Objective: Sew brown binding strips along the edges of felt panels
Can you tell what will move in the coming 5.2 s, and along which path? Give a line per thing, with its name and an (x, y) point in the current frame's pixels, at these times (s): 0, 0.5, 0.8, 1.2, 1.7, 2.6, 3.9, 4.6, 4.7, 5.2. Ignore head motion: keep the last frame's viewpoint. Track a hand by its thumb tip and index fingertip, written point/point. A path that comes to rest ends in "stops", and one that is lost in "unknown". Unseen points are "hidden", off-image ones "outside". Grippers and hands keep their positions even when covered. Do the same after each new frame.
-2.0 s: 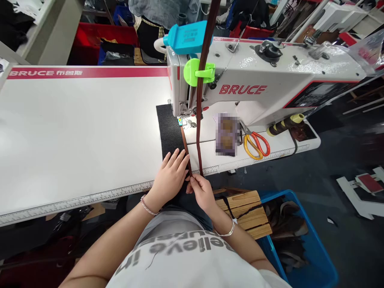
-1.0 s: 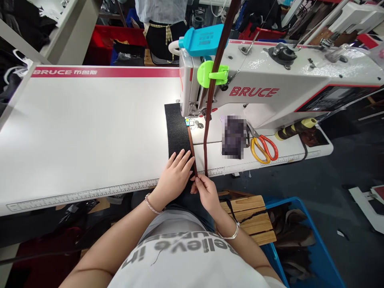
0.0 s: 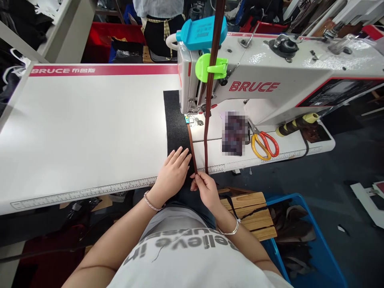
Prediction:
long brown binding strip: (206, 138) (205, 138) (204, 138) (204, 138) (204, 138) (204, 137) (202, 133) stops
right hand: (196, 174)/(191, 179) (196, 174)/(190, 179) (215, 175)/(211, 171) (232, 150)/(240, 140) (216, 179)/(211, 175) (195, 185)/(197, 185) (196, 170)/(194, 179) stops

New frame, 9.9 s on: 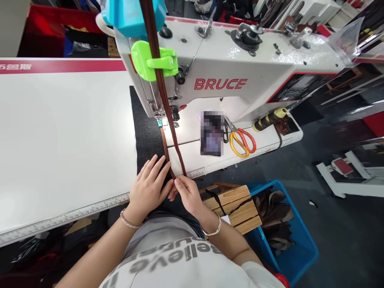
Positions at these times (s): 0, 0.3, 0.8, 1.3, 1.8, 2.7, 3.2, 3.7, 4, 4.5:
right hand: (176, 179)/(172, 188) (178, 186)/(175, 191) (172, 189)/(170, 194) (172, 188)/(170, 193) (173, 186)/(171, 192) (171, 186)/(169, 192) stops

